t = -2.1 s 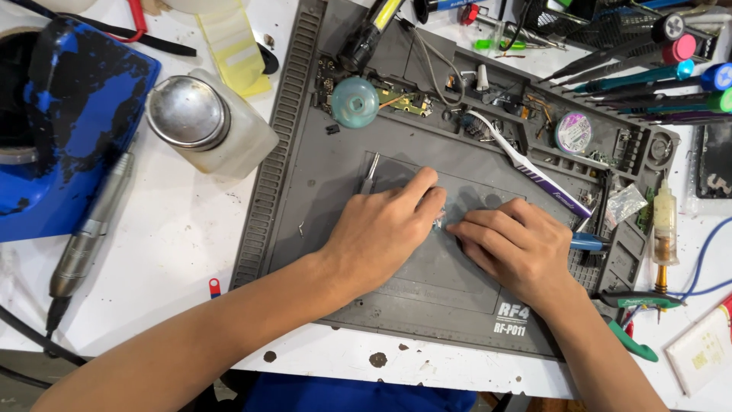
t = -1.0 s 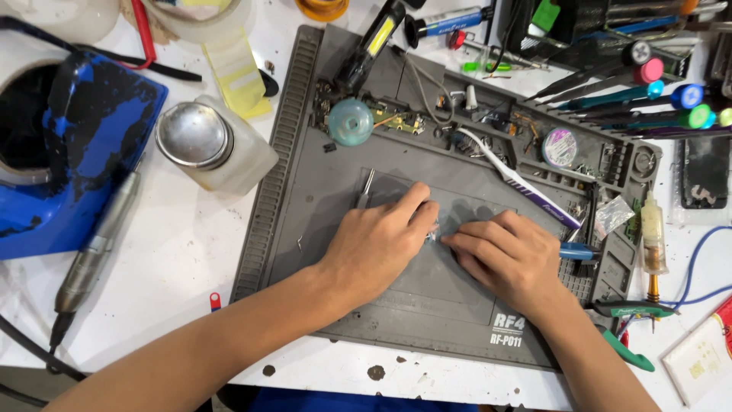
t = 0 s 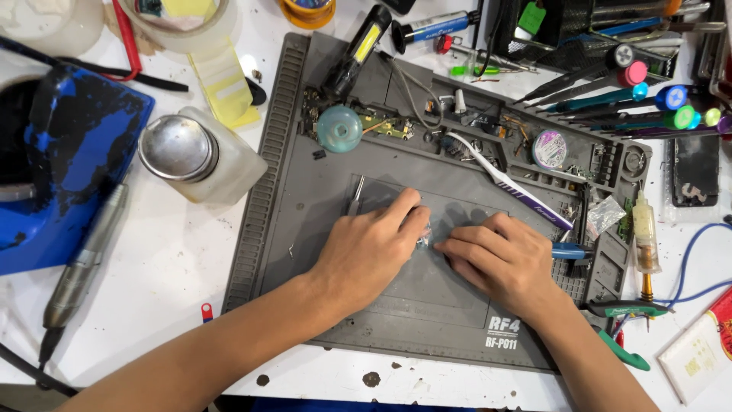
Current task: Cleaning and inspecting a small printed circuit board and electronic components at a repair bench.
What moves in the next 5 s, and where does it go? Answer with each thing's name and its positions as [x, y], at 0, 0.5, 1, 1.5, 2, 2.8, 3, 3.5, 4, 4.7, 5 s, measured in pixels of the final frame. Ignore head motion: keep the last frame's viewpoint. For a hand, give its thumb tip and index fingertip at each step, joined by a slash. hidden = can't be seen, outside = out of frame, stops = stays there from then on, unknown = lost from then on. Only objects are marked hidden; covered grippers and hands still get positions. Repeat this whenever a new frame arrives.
blue-handled precision knife: [563, 251] [572, 248] [577, 248] [573, 249] [577, 246] [575, 246] stops

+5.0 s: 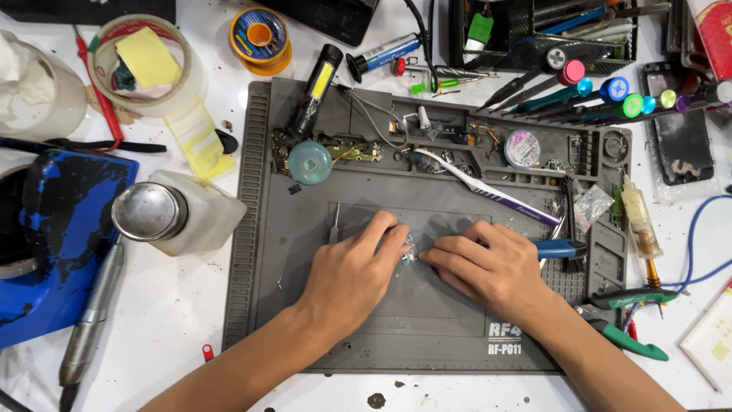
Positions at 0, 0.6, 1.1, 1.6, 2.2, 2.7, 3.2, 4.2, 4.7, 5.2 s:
left hand: [402, 242]/[403, 234] [402, 241]/[403, 234] [403, 241]/[404, 235] [399, 241]/[401, 241] [389, 241]/[401, 240] [388, 240]/[400, 239] [388, 241]/[399, 239] [389, 242]/[401, 237] [384, 240]/[401, 238] [379, 240]/[400, 239]

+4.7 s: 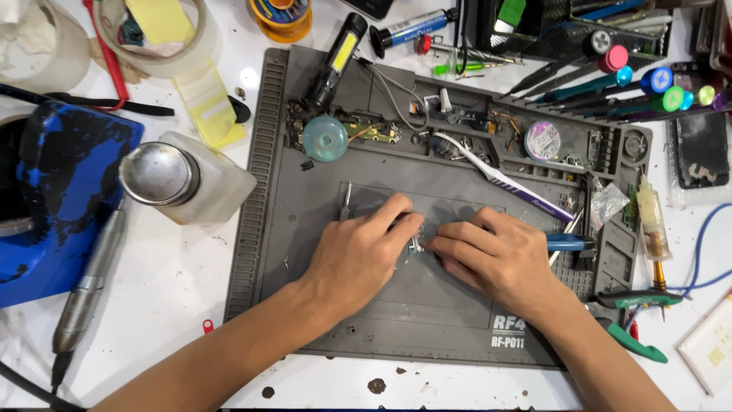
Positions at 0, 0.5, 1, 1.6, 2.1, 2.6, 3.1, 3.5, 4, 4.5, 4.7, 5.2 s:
left hand: [399, 224]/[417, 223] [393, 223]/[415, 224] [390, 224]/[412, 224] [385, 226]/[406, 226] [392, 224]/[411, 226] [392, 223]/[412, 225] [380, 227]/[400, 230] [386, 224]/[403, 229] [389, 223]/[410, 226] stops
right hand: [446, 240]/[437, 241] [444, 241]/[438, 242] [444, 240]/[436, 240] [438, 240]/[433, 241] [443, 240]/[437, 240] [439, 241]/[434, 239] [431, 241]/[434, 242] [434, 240]/[434, 240] stops

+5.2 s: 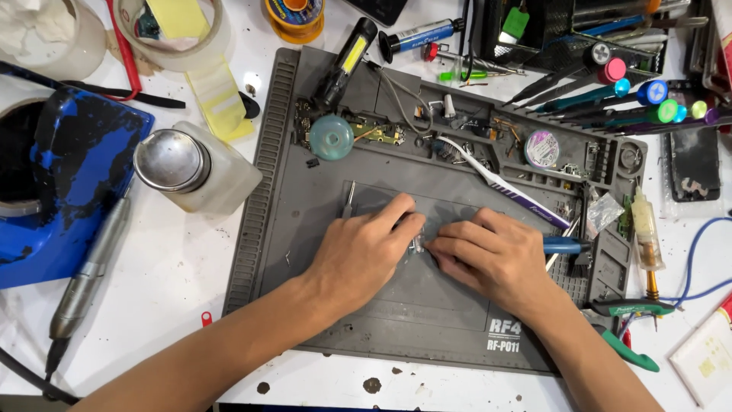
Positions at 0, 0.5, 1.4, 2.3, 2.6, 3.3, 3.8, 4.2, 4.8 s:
blue-handled precision knife: [554, 245] [555, 249] [554, 249] [551, 254] [550, 253] [551, 246] [543, 247] [542, 248] [540, 252]
small printed circuit board: [416, 243] [417, 243] [416, 244] [415, 244] [413, 243] [409, 250] stops
left hand: [392, 224]/[413, 227] [393, 224]/[415, 226] [394, 224]/[415, 226] [391, 226]/[411, 229] [390, 226]/[409, 230] [394, 228]/[415, 235] [396, 249]/[415, 235] stops

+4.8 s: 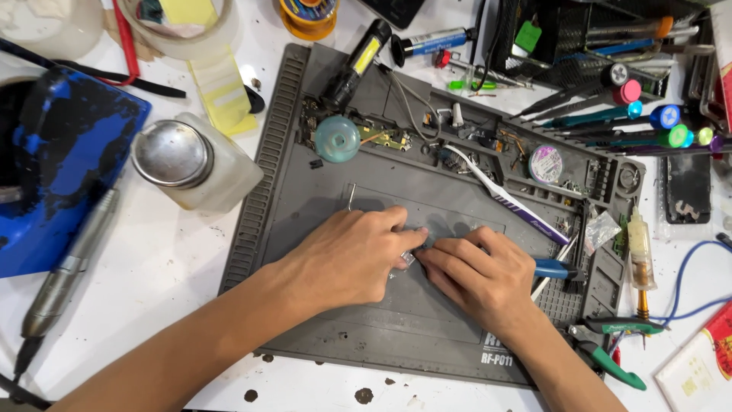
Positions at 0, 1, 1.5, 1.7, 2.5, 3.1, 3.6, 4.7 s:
left hand: [404, 258]/[414, 243] [404, 258]/[414, 245] [404, 259]/[413, 246] [403, 259]/[412, 248] [399, 260]/[409, 247] [400, 261]/[408, 248] [372, 251]/[420, 234] [386, 248]/[424, 237]

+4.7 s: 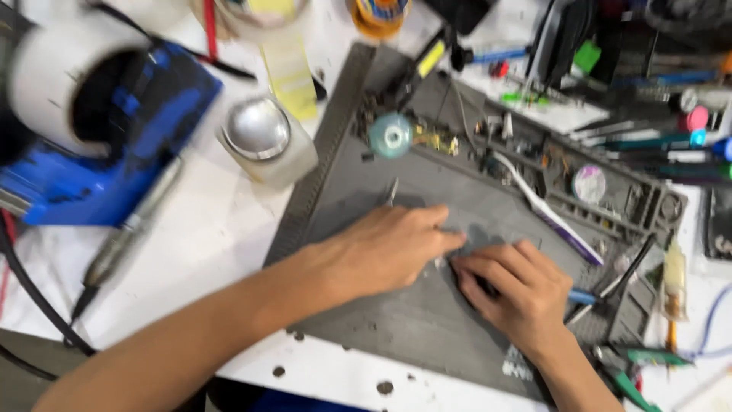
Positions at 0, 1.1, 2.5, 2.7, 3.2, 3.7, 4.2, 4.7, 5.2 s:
blue-handled precision knife: [579, 296] [572, 315] [571, 312] [574, 314] [569, 314] stops
left hand: [423, 251]/[461, 245] [456, 253]/[435, 240] [455, 249]/[432, 242] [433, 248]/[441, 240] [428, 247]/[438, 242] [429, 247]/[438, 241] [432, 251]/[439, 244] [424, 248]/[436, 242] [433, 244]/[433, 242]

